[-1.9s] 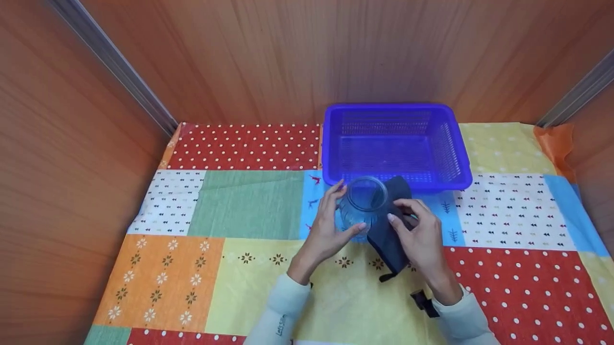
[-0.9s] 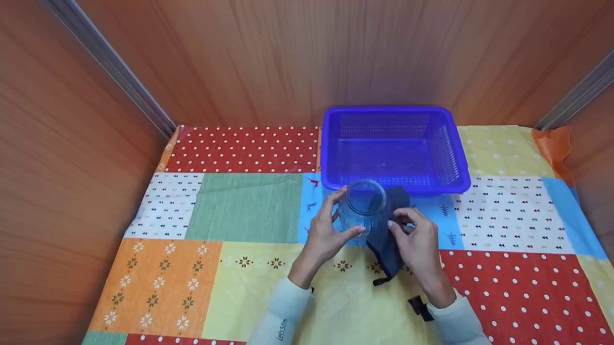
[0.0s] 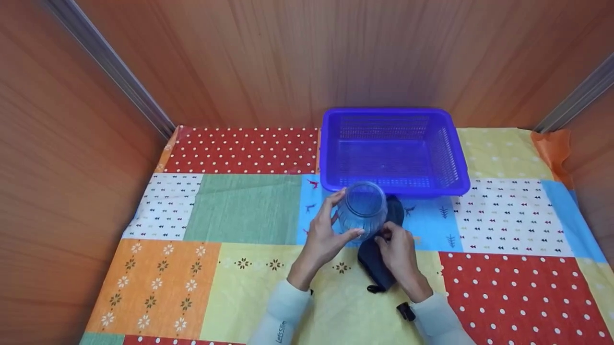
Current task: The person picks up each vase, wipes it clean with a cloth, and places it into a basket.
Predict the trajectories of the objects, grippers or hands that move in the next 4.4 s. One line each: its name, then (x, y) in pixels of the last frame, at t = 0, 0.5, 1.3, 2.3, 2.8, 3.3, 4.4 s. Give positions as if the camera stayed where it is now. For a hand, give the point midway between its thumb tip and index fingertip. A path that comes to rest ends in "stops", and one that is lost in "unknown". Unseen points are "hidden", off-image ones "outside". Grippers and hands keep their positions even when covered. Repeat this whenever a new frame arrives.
dark gray cloth: (380, 246) (379, 246) (387, 236) (383, 238) (378, 244) (377, 245) (386, 235)
right hand: (373, 235) (377, 233) (384, 214) (383, 226) (376, 234) (375, 233) (384, 216)

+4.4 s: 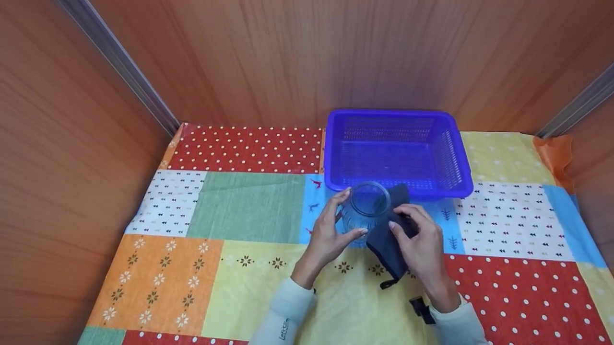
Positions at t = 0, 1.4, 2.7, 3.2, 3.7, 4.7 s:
dark gray cloth: (390, 235) (380, 248) (387, 240) (387, 240) (383, 245) (380, 248)
right hand: (387, 217) (378, 235) (388, 217) (388, 221) (385, 230) (377, 235)

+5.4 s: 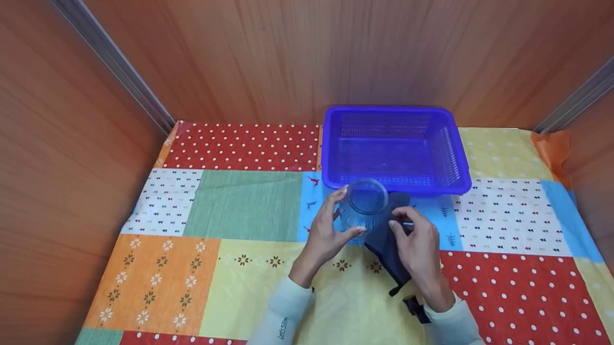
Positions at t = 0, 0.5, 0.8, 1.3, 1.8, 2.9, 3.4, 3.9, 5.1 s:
right hand: (387, 218) (386, 216) (386, 221) (377, 232) (375, 233) (388, 212) (386, 222) (376, 231) (387, 212)

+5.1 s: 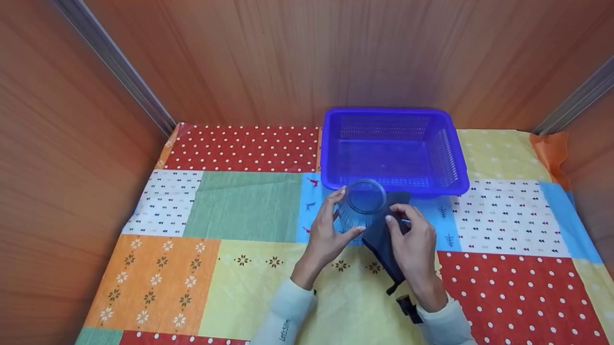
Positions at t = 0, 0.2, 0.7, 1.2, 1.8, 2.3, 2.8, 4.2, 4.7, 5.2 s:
dark gray cloth: (385, 238) (385, 236) (385, 237) (387, 238) (385, 241) (386, 238) (385, 238) (376, 250) (381, 246) (383, 242)
right hand: (386, 213) (385, 213) (385, 217) (385, 217) (385, 219) (383, 215) (382, 216) (372, 239) (382, 230) (383, 220)

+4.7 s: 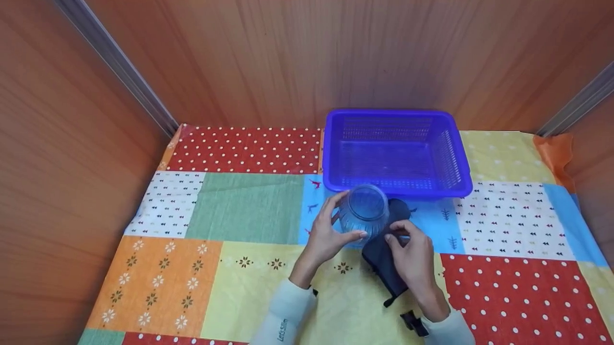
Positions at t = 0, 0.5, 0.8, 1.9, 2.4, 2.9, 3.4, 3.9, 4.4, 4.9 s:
right hand: (385, 232) (385, 222) (386, 223) (376, 240) (386, 229) (386, 221) (385, 230) (375, 241) (380, 236) (386, 220)

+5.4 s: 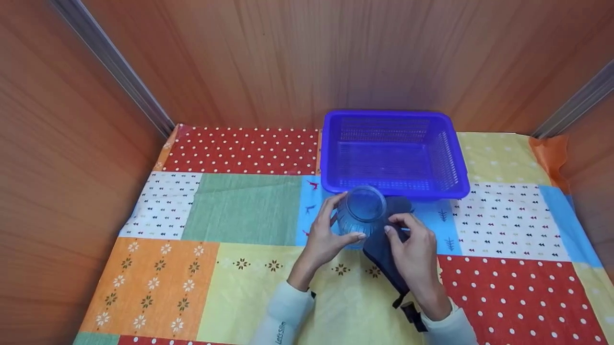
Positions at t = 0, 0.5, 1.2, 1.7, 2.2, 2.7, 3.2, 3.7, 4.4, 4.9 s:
right hand: (383, 224) (379, 236) (372, 242) (384, 229) (385, 220) (382, 233) (371, 242) (379, 236) (387, 217) (386, 227)

